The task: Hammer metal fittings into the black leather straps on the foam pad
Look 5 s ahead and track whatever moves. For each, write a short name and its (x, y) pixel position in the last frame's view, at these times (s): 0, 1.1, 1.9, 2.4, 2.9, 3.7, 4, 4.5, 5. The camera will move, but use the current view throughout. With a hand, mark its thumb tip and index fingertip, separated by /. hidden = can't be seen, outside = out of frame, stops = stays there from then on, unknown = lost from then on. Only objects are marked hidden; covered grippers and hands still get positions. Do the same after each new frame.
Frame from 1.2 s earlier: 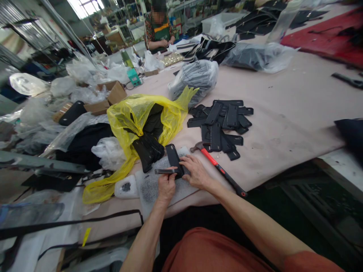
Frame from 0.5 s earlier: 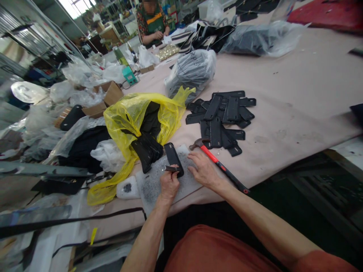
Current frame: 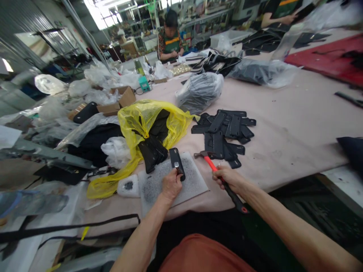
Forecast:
red and black claw hammer: (221, 178) (209, 173) (219, 172) stops
steel punch tool: (177, 168) (180, 169) (175, 170) (163, 168) (171, 171) (182, 175) (181, 176) (162, 175) (155, 176)
left hand: (179, 175)/(181, 172) (179, 175)/(181, 173) (176, 172)/(179, 170) (171, 171)/(173, 169) (176, 173)/(180, 170) (180, 178)/(186, 173) (179, 178)/(185, 173) (171, 176)/(173, 173) (163, 177)/(164, 178)
right hand: (212, 173)/(215, 173) (217, 170)/(221, 174) (185, 178)/(181, 168) (186, 179)/(181, 168) (186, 179)/(182, 168) (189, 162)/(188, 156) (176, 160)/(177, 152) (179, 155)/(177, 150) (187, 152)/(186, 151)

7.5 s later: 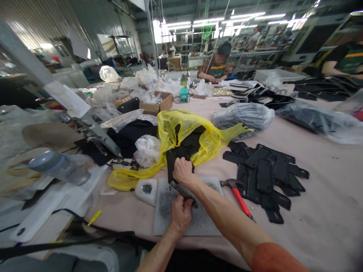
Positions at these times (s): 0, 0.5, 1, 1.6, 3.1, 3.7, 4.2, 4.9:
red and black claw hammer: (244, 207) (244, 207) (244, 207) (244, 207) (244, 207) (251, 223) (264, 202) (263, 207)
steel punch tool: (183, 193) (183, 193) (177, 186) (189, 182) (197, 183) (201, 182) stops
black leather strap: (183, 159) (184, 163) (200, 210) (199, 210) (200, 212) stops
left hand: (190, 199)/(191, 201) (189, 200)/(191, 199) (187, 191)/(187, 190) (197, 187)/(198, 184) (199, 187)/(202, 185) stops
right hand: (175, 170)/(178, 164) (190, 172)/(191, 167) (205, 223)/(207, 208) (204, 226)/(207, 208) (205, 225)/(208, 208) (243, 221)/(245, 223) (268, 202)/(275, 213) (283, 204)/(283, 211)

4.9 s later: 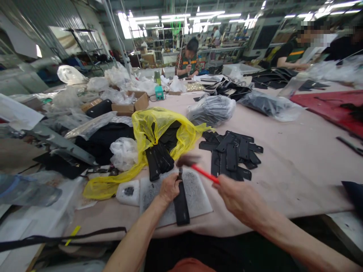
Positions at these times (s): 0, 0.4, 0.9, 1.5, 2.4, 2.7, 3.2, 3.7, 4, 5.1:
red and black claw hammer: (217, 181) (226, 188) (226, 194) stops
steel punch tool: (180, 174) (179, 174) (168, 164) (165, 176) (169, 179) (168, 175) (166, 175) (156, 176) stops
black leather strap: (181, 202) (181, 202) (180, 198) (180, 198) (181, 182) (181, 183) (181, 183) (188, 183) (202, 192) (197, 193)
left hand: (178, 180)/(181, 178) (179, 180)/(180, 179) (174, 171)/(175, 170) (171, 181)/(174, 179) (173, 184)/(176, 181) (173, 180)/(175, 177) (171, 179)/(172, 176) (164, 177)/(164, 177) stops
right hand: (228, 176)/(231, 181) (224, 184)/(225, 193) (178, 206)/(178, 187) (184, 223)/(181, 198) (184, 203)/(179, 182) (186, 208)/(181, 188) (179, 180)/(182, 169) (188, 163)/(184, 160) (217, 163)/(201, 159) (207, 162)/(192, 162)

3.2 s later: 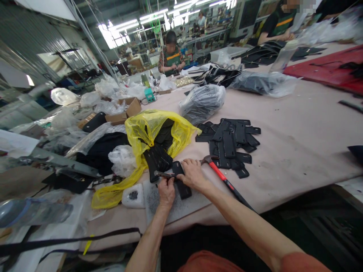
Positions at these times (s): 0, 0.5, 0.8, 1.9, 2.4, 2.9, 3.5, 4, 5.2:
steel punch tool: (166, 175) (156, 177) (157, 176) (158, 175) (159, 177) (163, 175) (165, 174) (167, 174) (172, 171)
black leather strap: (181, 181) (188, 179) (200, 186) (196, 187) (181, 190) (179, 190) (179, 189) (179, 189) (184, 196)
left hand: (170, 178)/(172, 175) (164, 177)/(165, 177) (165, 177)/(165, 176) (165, 176)/(165, 176) (166, 178)/(166, 177) (170, 177)/(172, 175) (174, 175)/(174, 173) stops
right hand: (178, 177)/(180, 167) (184, 160)/(180, 158) (209, 155)/(193, 154) (201, 156)/(187, 158) (184, 191)/(181, 179) (180, 198)/(181, 184) (180, 197)/(181, 182) (180, 196)/(181, 182) (216, 182)/(216, 173)

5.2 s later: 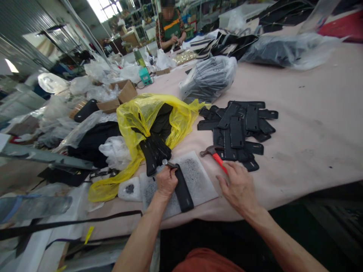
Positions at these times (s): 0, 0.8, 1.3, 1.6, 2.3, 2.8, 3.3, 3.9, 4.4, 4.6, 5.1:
red and black claw hammer: (230, 174) (212, 165) (211, 165) (216, 172) (220, 168) stops
steel punch tool: (169, 164) (173, 164) (174, 162) (175, 166) (170, 163) (158, 167) (157, 170) (156, 172) (157, 173) (159, 179) (165, 183)
black leather strap: (182, 189) (182, 189) (182, 189) (182, 189) (181, 189) (180, 187) (181, 187) (180, 179) (179, 171) stops
left hand: (173, 168)/(175, 166) (173, 170)/(174, 166) (173, 170)/(174, 167) (173, 169)/(174, 167) (172, 168)/(174, 166) (165, 170)/(166, 169) (165, 172)/(167, 170) (164, 174)/(166, 173) (165, 176)/(168, 173) (167, 181)/(170, 178) (175, 184)/(177, 181)
right hand: (219, 177)/(219, 166) (206, 174)/(215, 180) (205, 177)/(217, 182) (212, 179)/(221, 185) (183, 195)/(180, 177) (180, 200)/(178, 180) (182, 210)/(178, 186) (179, 203)/(176, 177) (184, 192)/(180, 174) (187, 191)/(181, 173) (187, 188)/(181, 174)

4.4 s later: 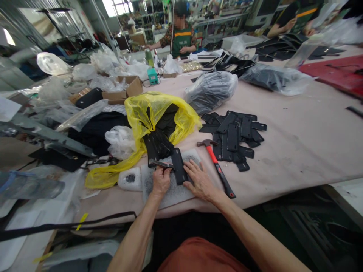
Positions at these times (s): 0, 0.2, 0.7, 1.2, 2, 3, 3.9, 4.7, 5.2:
red and black claw hammer: (217, 166) (217, 166) (217, 166) (217, 166) (217, 166) (216, 165) (221, 168) (223, 172) (223, 176)
steel punch tool: (161, 164) (163, 169) (169, 174) (170, 173) (172, 172) (177, 170) (181, 168) stops
left hand: (169, 168)/(171, 165) (171, 172)/(174, 170) (178, 175)/(179, 172) (178, 175)/(180, 172) (179, 175)/(180, 172) (180, 176)/(184, 172) (180, 176)/(183, 175) stops
right hand: (185, 183)/(183, 167) (188, 183)/(183, 166) (188, 180)/(184, 167) (188, 179)/(184, 167) (189, 179)/(185, 167) (204, 172)/(203, 162) (234, 182)/(243, 187) (246, 183)/(250, 187) (235, 185)/(244, 190)

